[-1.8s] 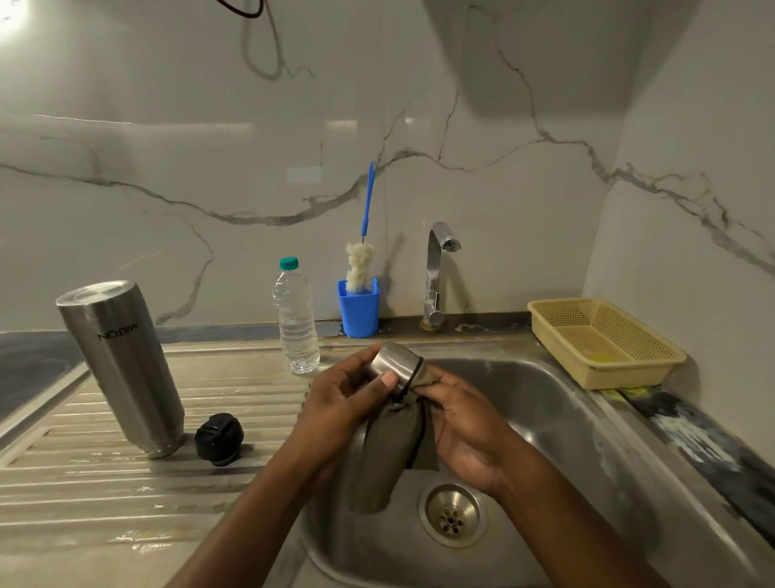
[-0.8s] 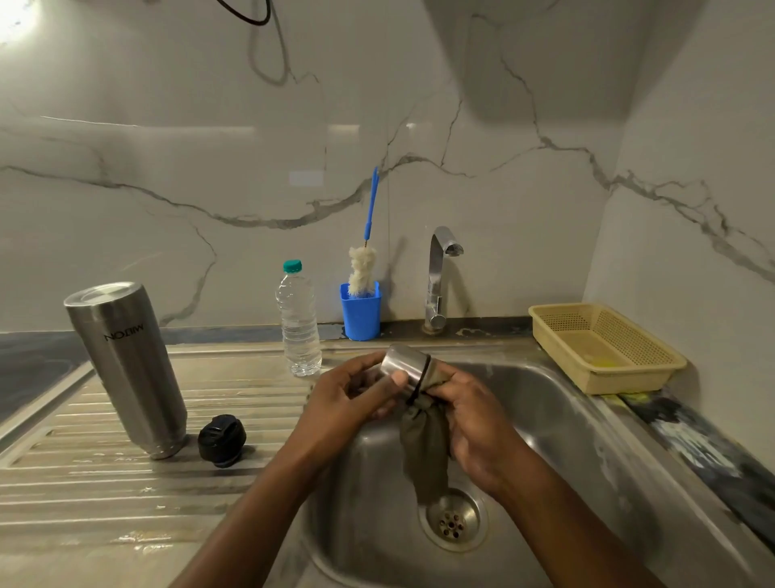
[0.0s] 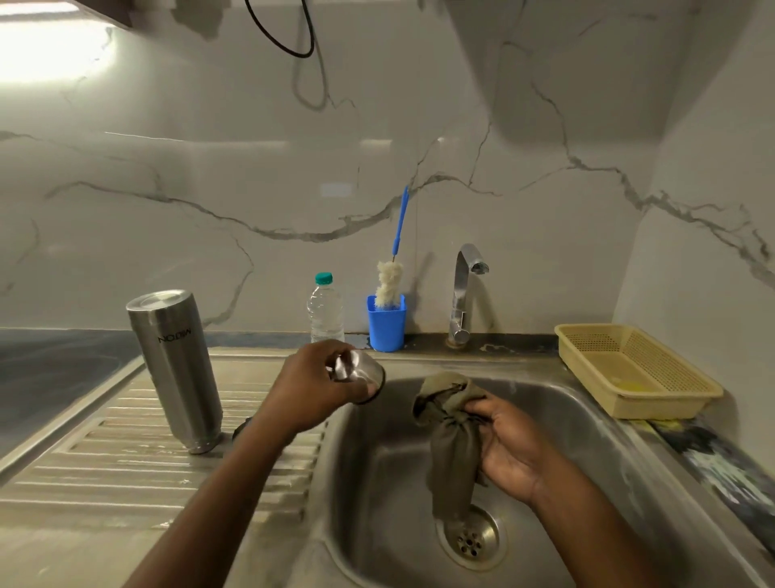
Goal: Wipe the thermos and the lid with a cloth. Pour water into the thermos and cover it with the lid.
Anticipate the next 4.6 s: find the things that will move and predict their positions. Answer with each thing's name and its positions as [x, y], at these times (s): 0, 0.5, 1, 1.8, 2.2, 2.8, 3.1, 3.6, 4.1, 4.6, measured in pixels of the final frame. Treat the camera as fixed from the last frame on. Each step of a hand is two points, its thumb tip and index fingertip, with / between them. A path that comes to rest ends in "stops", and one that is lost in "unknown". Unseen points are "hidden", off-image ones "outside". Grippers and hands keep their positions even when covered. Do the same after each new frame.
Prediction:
steel thermos cup lid: [360, 372] [302, 408] [299, 407] stops
olive green cloth: [451, 439] [438, 418] [463, 385] [629, 341] [624, 374] [628, 379] stops
clear plastic water bottle: [326, 320] [326, 320] [326, 320] [326, 320] [326, 320] [326, 320] [326, 320] [328, 332] [309, 367] [261, 504]
teal bottle cap: [323, 278] [323, 278] [323, 278] [323, 278] [323, 278] [323, 278] [323, 278] [321, 280] [300, 276] [240, 398]
left hand: [370, 386]/[358, 358] [301, 402]/[293, 397] [370, 381]/[354, 349] [500, 397]/[490, 381] [476, 392]/[467, 375] [388, 367]/[377, 352] [332, 362]/[322, 349] [306, 375]/[288, 343] [311, 365]/[267, 301] [284, 475]/[265, 414]
right hand: [464, 410]/[444, 393] [445, 420]/[438, 388] [475, 378]/[470, 352] [633, 336]/[633, 311] [622, 363]/[616, 365] [443, 329]/[433, 323] [333, 305]/[329, 281] [318, 290]/[317, 271] [276, 282]/[304, 284] [201, 410]/[251, 390]

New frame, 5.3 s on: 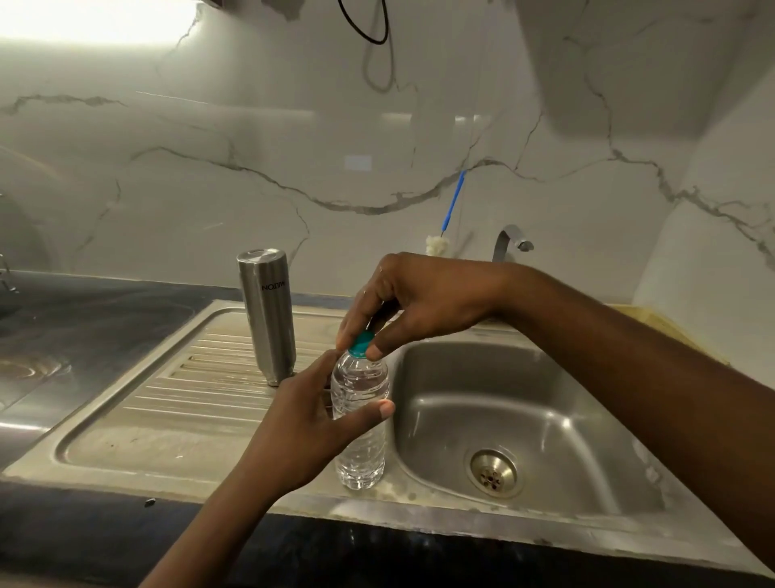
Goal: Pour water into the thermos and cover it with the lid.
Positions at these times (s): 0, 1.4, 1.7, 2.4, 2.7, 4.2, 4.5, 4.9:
stainless steel thermos: [269, 316] [269, 316] [269, 316] [267, 318] [236, 290] [461, 342] stops
clear plastic water bottle: [361, 418] [360, 415] [359, 411] [417, 360] [439, 351] [590, 281] [587, 274] [581, 270]
teal bottle cap: [362, 344] [395, 485] stops
left hand: [392, 405]/[368, 354] [391, 408]/[368, 354] [311, 326]/[314, 330] [228, 314]/[278, 309] [217, 305]/[269, 278] [477, 370]/[448, 314] stops
right hand: [372, 341]/[345, 333] [347, 456]/[360, 378] [339, 421]/[358, 376] [396, 362]/[413, 327] [419, 353]/[435, 321] [581, 285]/[557, 238] [578, 277]/[551, 231] [572, 275]/[540, 231]

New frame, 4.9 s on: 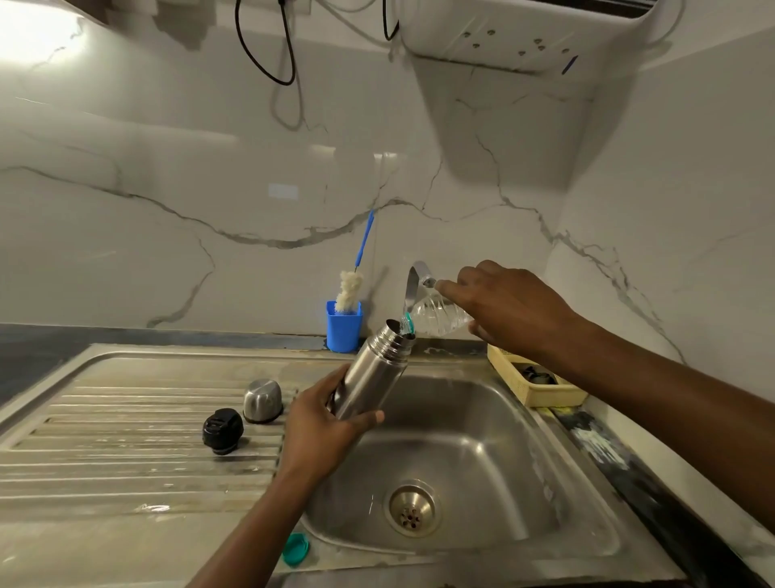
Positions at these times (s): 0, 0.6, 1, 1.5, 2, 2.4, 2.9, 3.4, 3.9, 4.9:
clear plastic water bottle: [472, 308] [475, 293] [472, 270] [473, 268] [472, 267] [470, 266] [464, 262] [457, 263] [456, 259] [456, 256]
right hand: [466, 312]/[436, 272] [473, 303]/[439, 264] [475, 286]/[436, 259] [475, 284]/[435, 258] [473, 286]/[433, 257] [470, 285]/[430, 255] [466, 281]/[425, 254] [462, 282]/[422, 259] [461, 280]/[420, 254] [462, 278]/[421, 246]

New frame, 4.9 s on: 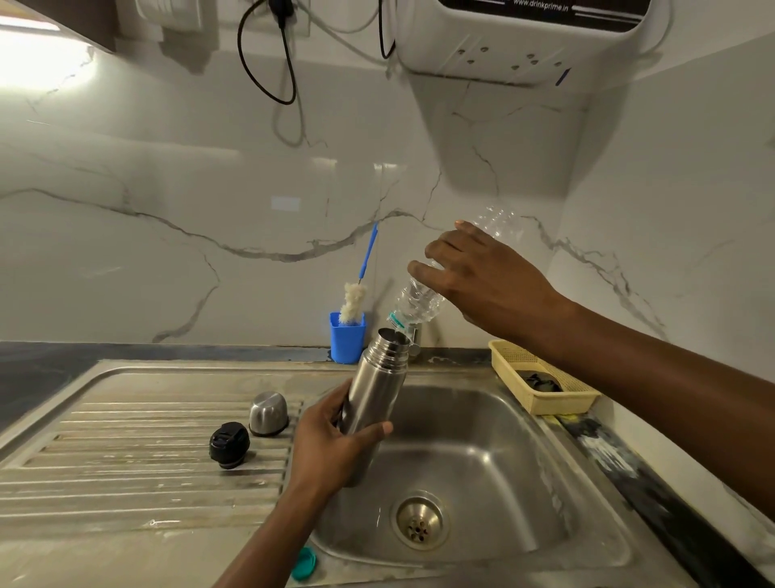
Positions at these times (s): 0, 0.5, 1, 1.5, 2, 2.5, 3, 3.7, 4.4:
stainless steel thermos: [371, 404] [339, 387] [191, 369] [125, 417] stops
clear plastic water bottle: [457, 267] [438, 345] [357, 385] [329, 403] [326, 410] [304, 418] [281, 429] [241, 442] [285, 433]
teal bottle cap: [304, 564] [304, 564] [304, 564] [304, 564] [304, 564] [304, 564] [304, 564] [307, 488] [332, 396]
left hand: [391, 427]/[363, 379] [365, 410]/[338, 368] [217, 391]/[187, 344] [154, 435]/[123, 394] [157, 440]/[124, 401] [161, 426]/[70, 399] [305, 417]/[279, 373] [281, 427]/[254, 378] [315, 459]/[295, 385]
right hand: [463, 287]/[421, 257] [410, 357]/[426, 305] [331, 395]/[352, 348] [306, 414]/[326, 359] [305, 422]/[324, 368] [283, 429]/[306, 369] [271, 455]/[290, 389] [300, 510]/[308, 491] [337, 413]/[318, 382]

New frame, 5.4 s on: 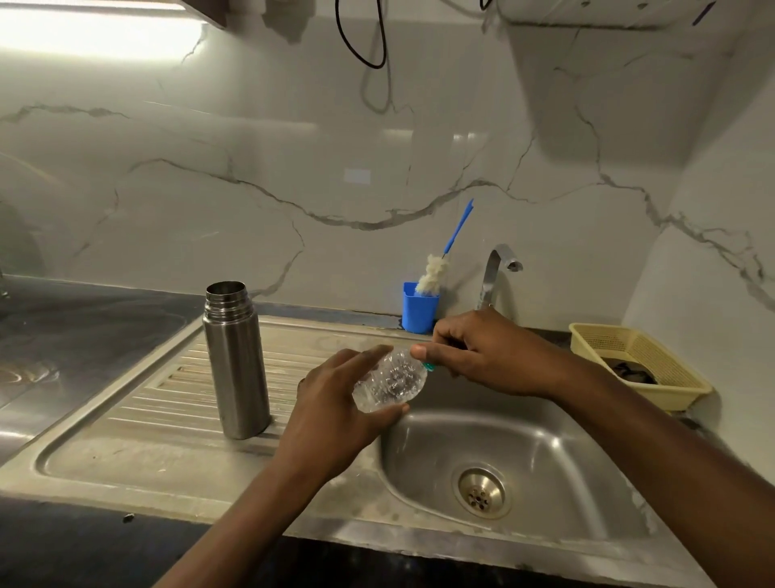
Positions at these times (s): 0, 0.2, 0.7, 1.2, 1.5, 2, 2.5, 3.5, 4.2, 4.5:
stainless steel thermos: [236, 361] [236, 361] [236, 361] [236, 361] [236, 361] [236, 361] [236, 361] [287, 358] [308, 382] [312, 383]
black thermos stopper: [310, 389] [310, 389] [310, 389] [310, 389] [310, 389] [310, 389] [310, 391] [324, 275] [329, 299] [336, 306]
clear plastic water bottle: [385, 382] [386, 380] [375, 337] [378, 296] [377, 304] [374, 336] stops
teal bottle cap: [429, 363] [429, 357] [381, 271] [389, 250] [386, 261] [376, 261] stops
left hand: [407, 406]/[389, 341] [410, 407]/[388, 340] [400, 332]/[368, 292] [345, 362]/[331, 337] [338, 377]/[330, 356] [278, 384]/[271, 365] [259, 357]/[188, 304] [324, 362]/[295, 307] [349, 376]/[321, 325] [352, 376]/[323, 321]
right hand: [413, 349]/[442, 367] [417, 332]/[441, 370] [363, 387]/[375, 340] [367, 319]/[394, 300] [366, 329]/[389, 312] [345, 345]/[358, 327] [303, 405]/[293, 372] [332, 297]/[306, 259] [333, 319]/[311, 288] [306, 307]/[354, 307]

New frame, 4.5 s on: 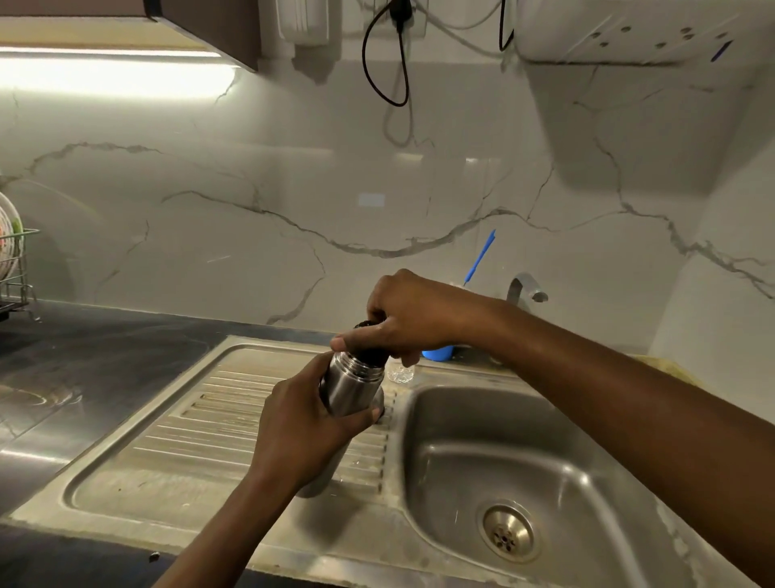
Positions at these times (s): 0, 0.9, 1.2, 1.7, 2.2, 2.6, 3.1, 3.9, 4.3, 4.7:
stainless steel thermos: [339, 418] [334, 419] [336, 419] [334, 423] [327, 417] [314, 415] [287, 416] [302, 421] [335, 427] [345, 429]
black thermos stopper: [368, 343] [366, 346] [373, 351] [367, 345] [361, 345] [351, 341] [316, 342] [333, 351] [372, 370] hidden
steel thermos cup lid: [379, 405] [379, 405] [379, 405] [379, 405] [379, 405] [379, 405] [379, 405] [388, 337] [392, 344] [388, 364]
left hand: [381, 412]/[351, 356] [377, 415]/[348, 362] [380, 412]/[349, 355] [377, 417]/[348, 367] [373, 412]/[342, 366] [358, 414]/[328, 358] [331, 413]/[301, 367] [345, 420]/[316, 363] [379, 433]/[354, 366] [397, 427]/[368, 356]
right hand: [338, 343]/[383, 342] [373, 363]/[345, 332] [343, 333]/[388, 344] [360, 363]/[347, 330] [331, 344]/[374, 349] [333, 360]/[339, 335] [355, 331]/[360, 343] [386, 341]/[390, 314] [405, 365]/[372, 315] [405, 380]/[369, 334]

